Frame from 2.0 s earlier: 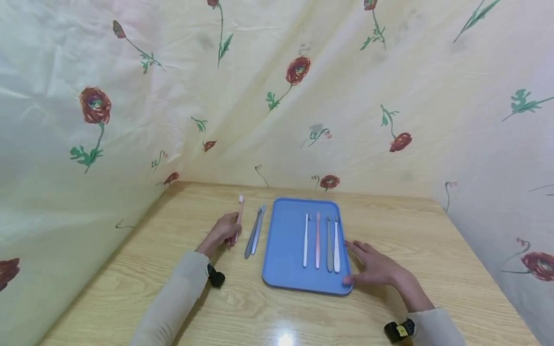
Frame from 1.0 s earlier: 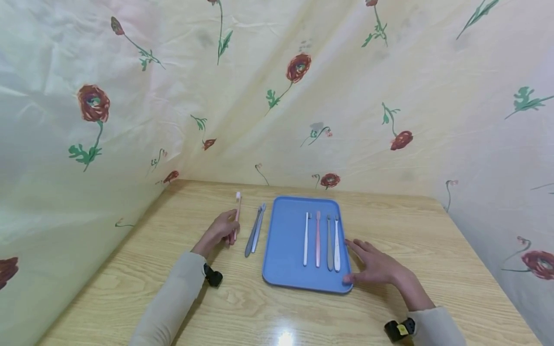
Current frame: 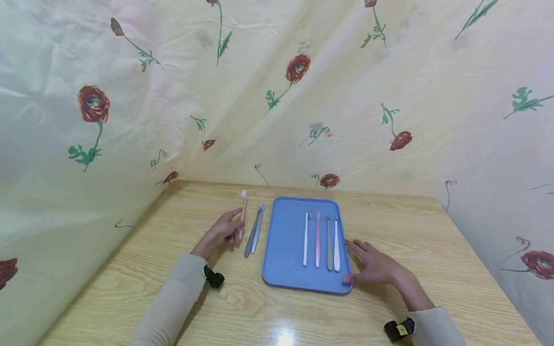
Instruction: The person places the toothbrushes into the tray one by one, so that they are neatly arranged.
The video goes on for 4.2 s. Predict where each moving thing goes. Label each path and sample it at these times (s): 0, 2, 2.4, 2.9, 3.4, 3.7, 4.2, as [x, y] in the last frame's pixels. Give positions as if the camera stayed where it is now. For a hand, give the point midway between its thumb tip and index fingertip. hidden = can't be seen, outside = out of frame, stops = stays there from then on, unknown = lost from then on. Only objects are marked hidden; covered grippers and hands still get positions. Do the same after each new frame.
pink toothbrush: [242, 216] [280, 224] [287, 229] [294, 231] [296, 234] [295, 234] [301, 236]
left hand: [252, 217] [290, 226] [298, 230] [304, 234] stops

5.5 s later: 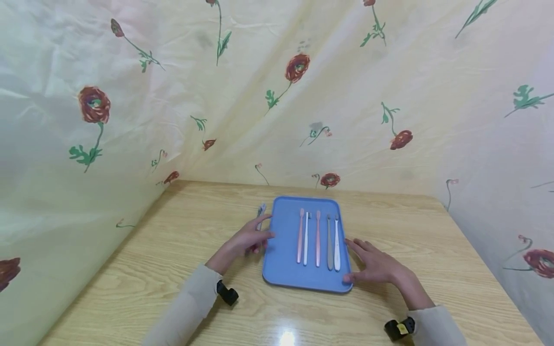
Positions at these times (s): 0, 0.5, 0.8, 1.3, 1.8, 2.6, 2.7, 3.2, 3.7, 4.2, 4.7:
gray toothbrush: [258, 214] [258, 214] [258, 214] [258, 214] [249, 234] [246, 236] [244, 235] [241, 234] [240, 234] stops
left hand: [281, 225] [264, 222] [261, 224] [262, 230] [265, 233] [255, 235] [255, 236] [257, 235] [256, 236] stops

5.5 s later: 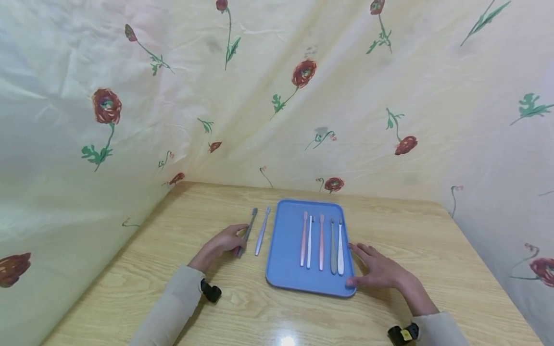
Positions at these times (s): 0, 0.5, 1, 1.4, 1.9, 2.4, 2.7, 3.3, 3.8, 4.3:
gray toothbrush: [248, 233] [247, 230] [249, 228] [255, 226] [266, 226] [277, 227] [283, 229] [289, 233] [294, 235] [294, 236]
left hand: [255, 236] [255, 233] [257, 231] [263, 229] [275, 228] [285, 230] [291, 233] [298, 235] [302, 238] [302, 239]

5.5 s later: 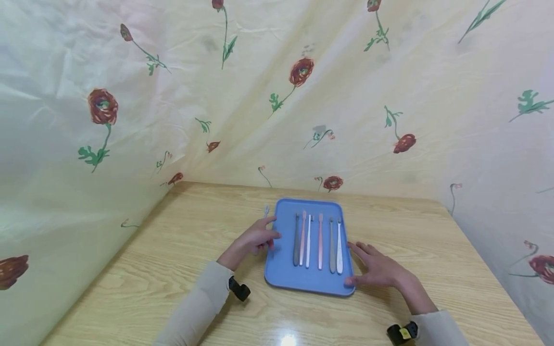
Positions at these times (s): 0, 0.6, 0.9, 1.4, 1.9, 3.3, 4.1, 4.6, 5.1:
light blue toothbrush: [266, 215] [266, 215] [266, 215] [266, 215] [262, 231] [259, 230] [259, 225] [265, 223] [273, 223]
left hand: [287, 226] [271, 222] [269, 224] [269, 227] [269, 229] [267, 230] [270, 225] [276, 223] [283, 224]

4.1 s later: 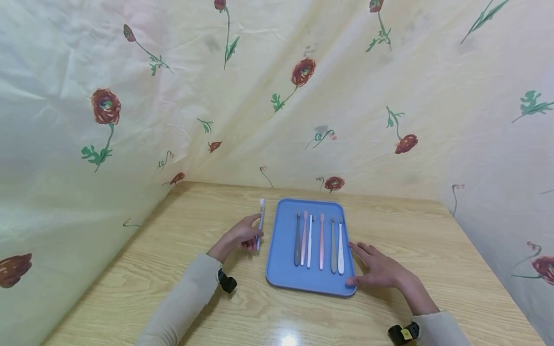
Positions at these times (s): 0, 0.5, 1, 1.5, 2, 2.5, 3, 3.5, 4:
light blue toothbrush: [261, 225] [266, 222] [274, 223] [282, 227] [285, 231] stops
left hand: [271, 225] [277, 223] [285, 224] [293, 227] [295, 230] [294, 232] [294, 232] [286, 226] unknown

